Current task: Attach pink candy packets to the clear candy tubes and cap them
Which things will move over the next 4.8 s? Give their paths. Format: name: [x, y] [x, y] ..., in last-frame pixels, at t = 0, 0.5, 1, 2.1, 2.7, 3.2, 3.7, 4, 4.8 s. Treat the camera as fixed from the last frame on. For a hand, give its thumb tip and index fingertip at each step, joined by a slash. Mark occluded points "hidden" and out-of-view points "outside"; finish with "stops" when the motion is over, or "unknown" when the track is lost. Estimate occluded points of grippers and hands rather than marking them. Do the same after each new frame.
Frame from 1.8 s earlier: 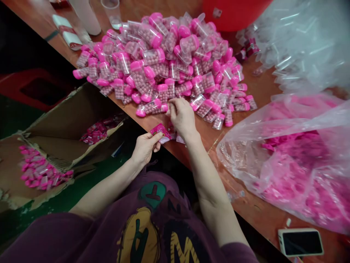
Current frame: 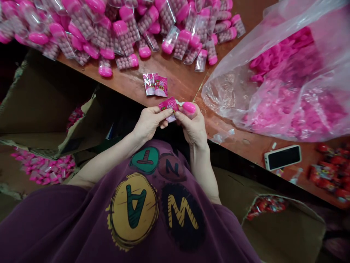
pink printed packet sleeve: [170, 109] [170, 117] [170, 113] [172, 111] [174, 114] [157, 112] [48, 101] hidden hidden
clear candy tube with pink cap: [188, 110] [191, 116] [185, 125] [174, 127] [174, 123] [158, 116] [46, 100] hidden hidden
clear candy tube with pink cap: [105, 66] [105, 66] [105, 66] [105, 66] [105, 66] [105, 66] [105, 66] [111, 75] [155, 113]
left hand: [176, 107]/[171, 114] [179, 110]/[174, 117] [173, 103]/[168, 116] [181, 113]/[176, 123] [181, 117]/[177, 125] [162, 110]/[160, 120] [50, 103]/[65, 105] [100, 84]/[107, 89] [150, 103]/[152, 112]
right hand: [176, 111]/[183, 107] [178, 111]/[182, 108] [191, 116]/[186, 120] [174, 124]/[179, 112] [176, 124]/[180, 114] [158, 121]/[161, 110] [109, 79]/[105, 74] [110, 88]/[108, 77] [154, 115]/[151, 106]

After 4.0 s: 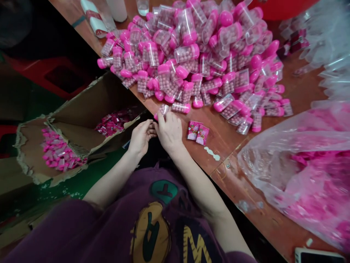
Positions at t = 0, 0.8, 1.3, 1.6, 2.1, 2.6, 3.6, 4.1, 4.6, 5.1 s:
clear candy tube with pink cap: [162, 112] [191, 162] [197, 145] [201, 154] [196, 171] [214, 184] [214, 175] [213, 174] [205, 176] [202, 174]
pink printed packet sleeve: [202, 134] [202, 134] [202, 134] [203, 141] [198, 157] [201, 165] [201, 165] [200, 165] [201, 164] [202, 163]
left hand: [153, 119]/[153, 121] [191, 154]/[189, 161] [195, 145]/[197, 145] [194, 148]/[193, 151] [196, 148]/[187, 160] [201, 151]/[188, 166] [208, 168]/[194, 171] [203, 157]/[191, 165] [203, 155]/[192, 165] [209, 165]/[196, 170]
right hand: [155, 121]/[157, 111] [187, 160]/[186, 151] [198, 141]/[197, 136] [201, 149]/[200, 150] [195, 164]/[194, 165] [213, 177]/[210, 170] [205, 170]/[205, 158] [224, 173]/[207, 160] [199, 175]/[211, 167] [193, 175]/[206, 169]

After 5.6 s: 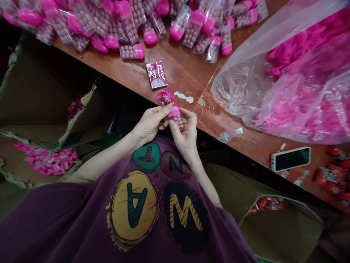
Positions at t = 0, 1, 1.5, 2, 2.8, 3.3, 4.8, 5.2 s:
clear candy tube with pink cap: [176, 118] [171, 118] [170, 118] [169, 119] [169, 121] [169, 120] hidden hidden
pink printed packet sleeve: hidden hidden hidden hidden hidden hidden [158, 102] [138, 87]
pink printed packet sleeve: hidden hidden hidden hidden hidden hidden [156, 100] [130, 83]
left hand: [175, 101]/[170, 115] [174, 105]/[172, 113] [175, 106]/[172, 116] [173, 106]/[170, 116] [175, 110]/[173, 118] [174, 105]/[170, 118] [152, 98]/[158, 110] [139, 86]/[138, 94]
right hand: [170, 121]/[180, 110] [171, 121]/[178, 111] [169, 123]/[177, 111] [166, 125]/[174, 112] [167, 125]/[174, 111] [169, 122]/[175, 111] [163, 111]/[159, 107] [137, 98]/[140, 101]

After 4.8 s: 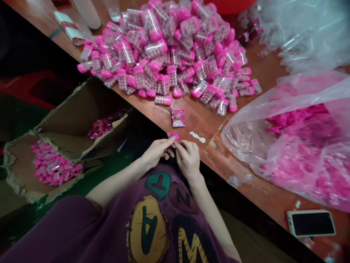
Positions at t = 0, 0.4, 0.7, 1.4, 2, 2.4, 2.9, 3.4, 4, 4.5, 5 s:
clear candy tube with pink cap: [163, 101] [163, 101] [163, 101] [163, 101] [170, 110] [200, 152] [210, 147] [199, 168] [204, 161] [200, 159] [192, 164]
pink printed packet sleeve: [173, 137] [160, 123] [176, 132] [197, 135] [198, 137] [199, 138] [199, 138] [183, 151] [189, 148] [184, 150] [181, 146]
pink printed packet sleeve: [173, 137] [156, 121] [159, 125] [161, 114] stops
left hand: [172, 136]/[173, 145] [164, 125]/[160, 130] [163, 116]/[161, 128] [163, 115]/[156, 104] [167, 116]/[164, 105] [197, 153]/[187, 151] [196, 158]/[188, 162] [185, 150]/[182, 155] [194, 152]/[186, 156] [189, 145]/[184, 153] [185, 138]/[178, 148]
right hand: [178, 147]/[175, 143] [159, 133]/[161, 135] [172, 138]/[174, 141] [186, 123]/[189, 116] [175, 112]/[173, 108] [203, 150]/[202, 140] [206, 147]/[211, 142] [193, 161]/[193, 156] [194, 153]/[192, 156] [194, 150]/[189, 156] [193, 157]/[189, 158]

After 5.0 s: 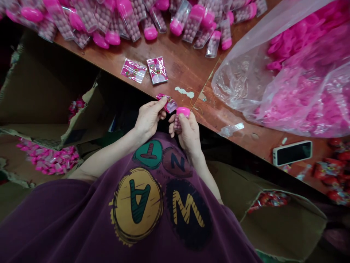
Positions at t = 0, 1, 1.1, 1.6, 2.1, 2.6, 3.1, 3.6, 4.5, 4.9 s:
clear candy tube with pink cap: [181, 119] [176, 116] [176, 117] [177, 117] [173, 113] [170, 116] [170, 113] [173, 113] [164, 108] [164, 108]
pink printed packet sleeve: [167, 103] [171, 102] [171, 101] [172, 102] [164, 96] [165, 96] [166, 97] [172, 105] [164, 107] [165, 108]
left hand: [170, 92]/[164, 107] [175, 95]/[169, 108] [175, 96]/[169, 108] [182, 105]/[176, 114] [177, 101]/[174, 109] [175, 99]/[175, 109] [174, 99]/[172, 109] [179, 109]/[174, 120] [170, 103]/[171, 101] [174, 108]/[172, 102]
right hand: [181, 111]/[179, 115] [174, 113]/[177, 104] [173, 114]/[176, 104] [171, 116]/[181, 101] [173, 115]/[177, 103] [170, 118]/[176, 100] [171, 117]/[174, 102] [172, 117]/[176, 104] [164, 121]/[167, 104] [168, 120]/[169, 108]

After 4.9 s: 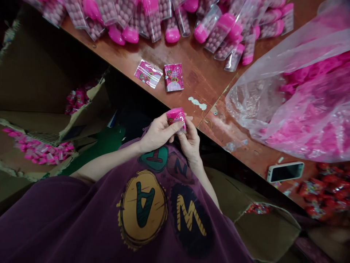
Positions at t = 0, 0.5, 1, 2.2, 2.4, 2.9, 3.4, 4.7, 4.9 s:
clear candy tube with pink cap: [177, 121] [158, 111] hidden hidden hidden hidden hidden hidden hidden
pink printed packet sleeve: [177, 119] [158, 111] hidden hidden hidden hidden hidden hidden hidden
pink printed packet sleeve: [148, 74] [148, 74] [147, 74] [145, 83] [148, 86] [153, 102] [189, 117] [192, 120] [190, 120]
clear candy tube with pink cap: hidden hidden hidden [183, 19] [170, 91] [182, 101] [207, 121] [199, 136] [197, 133]
left hand: [189, 124]/[185, 116] [165, 111]/[164, 106] [114, 86]/[116, 90] [151, 79]/[147, 89] [155, 80]/[150, 89] [160, 100]/[156, 101] [197, 115]/[186, 123] [198, 107]/[188, 121] [197, 107]/[187, 121]
right hand: [177, 131]/[179, 118] [171, 129]/[173, 113] [147, 93]/[149, 79] [167, 26]/[168, 6] [165, 91]/[158, 80] [166, 102]/[170, 87] [197, 116]/[201, 110] [196, 136]/[206, 123] [192, 135]/[204, 127]

